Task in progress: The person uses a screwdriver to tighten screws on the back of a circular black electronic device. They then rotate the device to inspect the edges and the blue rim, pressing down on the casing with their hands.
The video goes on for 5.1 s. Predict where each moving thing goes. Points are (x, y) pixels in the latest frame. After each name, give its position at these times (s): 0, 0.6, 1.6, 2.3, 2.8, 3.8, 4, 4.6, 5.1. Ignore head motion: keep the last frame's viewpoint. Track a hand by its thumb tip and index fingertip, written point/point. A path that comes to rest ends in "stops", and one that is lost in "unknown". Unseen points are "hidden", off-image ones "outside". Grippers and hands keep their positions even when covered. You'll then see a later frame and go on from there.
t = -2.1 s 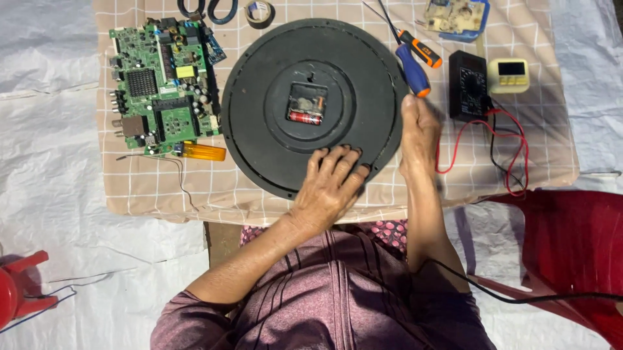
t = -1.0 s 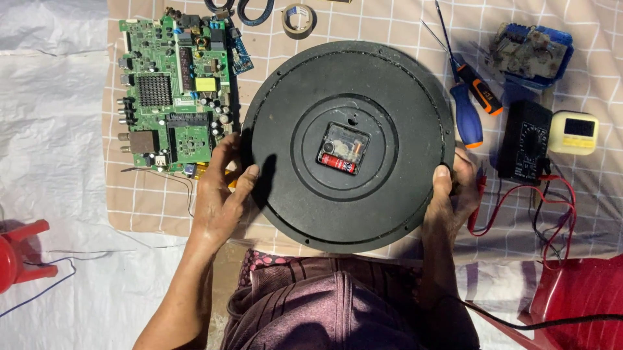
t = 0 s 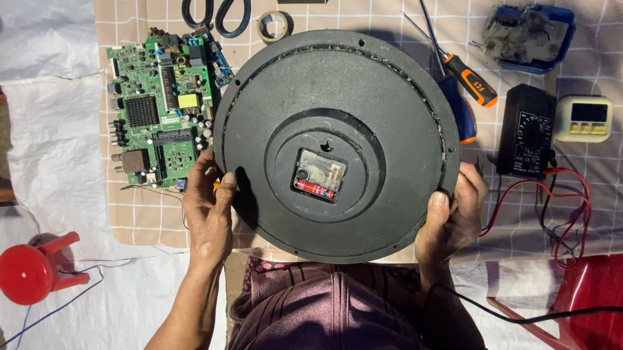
round black wall clock with blue rim: (337, 147) (334, 149) (329, 148) (333, 145) (333, 148) (332, 153) (329, 155) (323, 146) (319, 161)
left hand: (232, 173)/(215, 148) (228, 178)/(212, 154) (227, 186)/(203, 161) (232, 174)/(217, 147) (231, 172)/(217, 147) (227, 175)/(213, 153) (225, 176)/(211, 155) (216, 212)/(187, 181) (220, 249)/(190, 211)
right hand: (439, 193)/(445, 174) (440, 197)/(448, 176) (433, 192)/(441, 173) (440, 161)/(439, 146) (441, 156)/(435, 143) (448, 202)/(459, 160) (438, 203)/(459, 156) (456, 178)/(465, 149) (458, 164)/(463, 138)

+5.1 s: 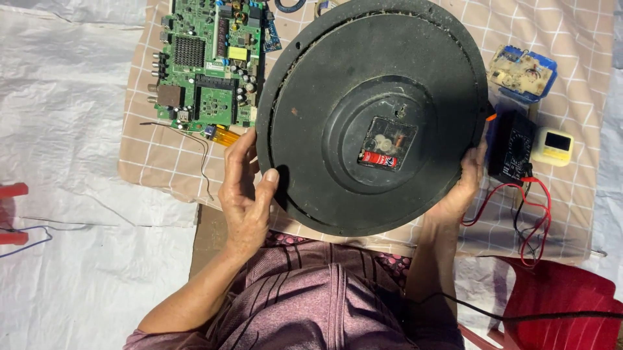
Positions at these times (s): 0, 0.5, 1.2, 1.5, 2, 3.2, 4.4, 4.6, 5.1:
left hand: (275, 171)/(253, 131) (269, 180)/(248, 141) (267, 183)/(246, 146) (267, 180)/(249, 144) (268, 174)/(257, 142) (262, 164)/(256, 142) (262, 157)/(257, 140) (259, 153)/(258, 142) (247, 145)/(255, 142)
right hand: (473, 146)/(480, 127) (475, 144)/(482, 127) (479, 141)/(486, 108) (474, 137)/(480, 104) (467, 137)/(474, 111) (465, 130)/(473, 105) (456, 121)/(457, 101) (455, 125)/(457, 105) (454, 125)/(455, 107)

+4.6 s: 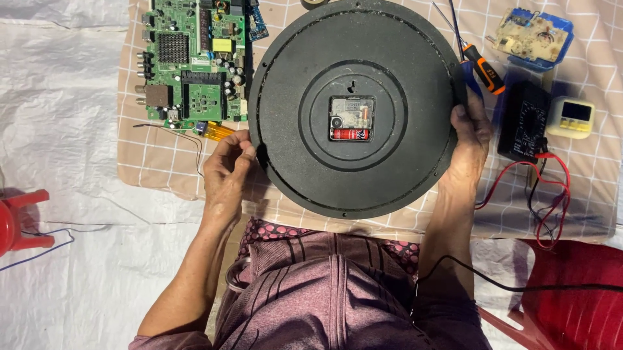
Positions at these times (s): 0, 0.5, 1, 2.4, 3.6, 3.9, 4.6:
round black wall clock with blue rim: (357, 108) (357, 108) (359, 107) (356, 111) (351, 117) (354, 121) (348, 126)
left hand: (251, 148)/(250, 137) (239, 141)/(247, 138) (241, 143)/(248, 135) (268, 56)/(278, 48) (278, 49)/(275, 55) (270, 51)/(274, 58) (257, 55)/(255, 60)
right hand: (456, 104)/(457, 81) (456, 104)/(455, 84) (455, 110)/(462, 80) (450, 100)/(456, 73) (418, 211)/(412, 199) (413, 210)/(411, 204) (393, 223)/(389, 223)

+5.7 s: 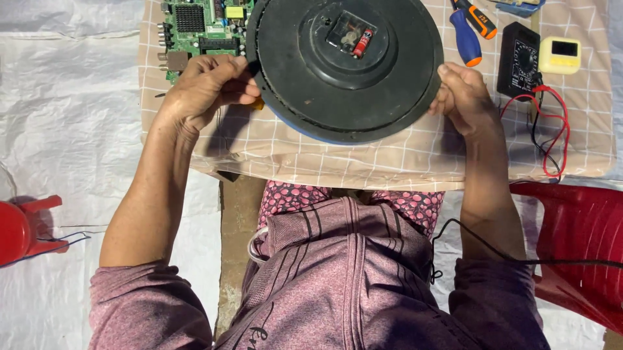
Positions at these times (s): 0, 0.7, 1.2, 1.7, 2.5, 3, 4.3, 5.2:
round black wall clock with blue rim: (344, 51) (348, 54) (341, 53) (340, 53) (336, 51) (338, 46) (350, 62) (353, 59)
left hand: (246, 61)/(250, 75) (252, 69)/(259, 84) (253, 53)/(238, 87) (260, 49)/(240, 83) (256, 61)/(268, 69) (226, 47)/(257, 58) (247, 84)/(276, 100) (246, 77)/(269, 91)
right hand: (438, 68)/(427, 77) (346, 134)/(357, 123) (350, 132)/(355, 122) (340, 122)/(360, 103) (313, 103)/(325, 85) (310, 101)/(320, 86) (381, 110)/(383, 96) (425, 124)/(427, 114)

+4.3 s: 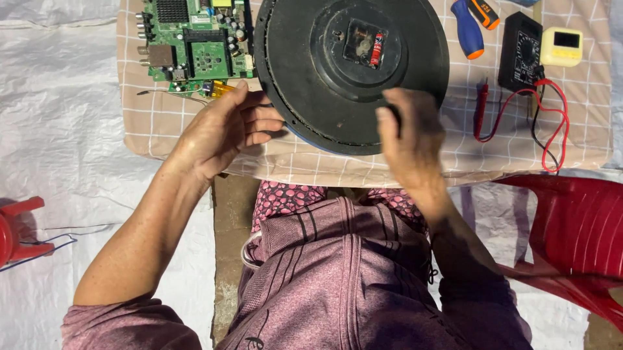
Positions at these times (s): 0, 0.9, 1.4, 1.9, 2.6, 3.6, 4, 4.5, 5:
round black wall clock with blue rim: (351, 58) (354, 54) (354, 45) (353, 43) (353, 45) (357, 45) (357, 39) (366, 31) (349, 32)
left hand: (241, 84)/(272, 99) (240, 75)/(264, 89) (271, 109)/(259, 53) (299, 107)/(257, 42) (315, 112)/(279, 50) (324, 109)/(280, 52) (305, 114)/(271, 48) (296, 107)/(261, 34) (274, 103)/(244, 31)
right hand: (384, 109)/(386, 94) (428, 123)/(431, 112) (414, 132)/(418, 117) (347, 130)/(353, 104) (332, 113)/(341, 93) (341, 110)/(347, 90) (425, 88)/(426, 78) (452, 111)/(457, 102) (462, 103)/(455, 102)

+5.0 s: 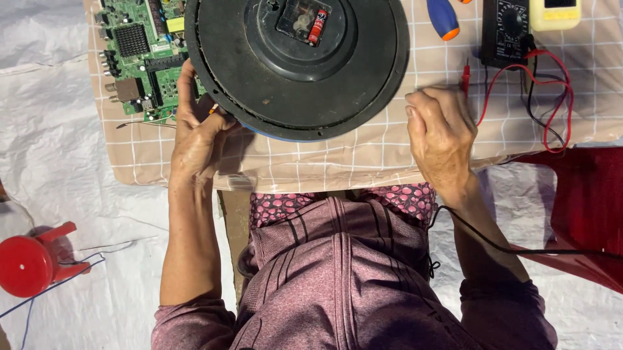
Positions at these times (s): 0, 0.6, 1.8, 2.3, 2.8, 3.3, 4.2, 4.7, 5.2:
left hand: (230, 123)/(190, 56) (225, 115)/(192, 53) (230, 111)/(187, 52) (229, 114)/(186, 53) (232, 119)/(189, 57) (233, 120)/(196, 58) (242, 129)/(202, 71) (236, 133)/(198, 80) (236, 135)/(200, 80)
right hand: (418, 100)/(410, 99) (374, 110)/(365, 110) (395, 89)/(394, 72) (394, 93)/(394, 72) (392, 93)/(393, 64) (388, 96)/(394, 67) (408, 82)/(407, 61) outside outside

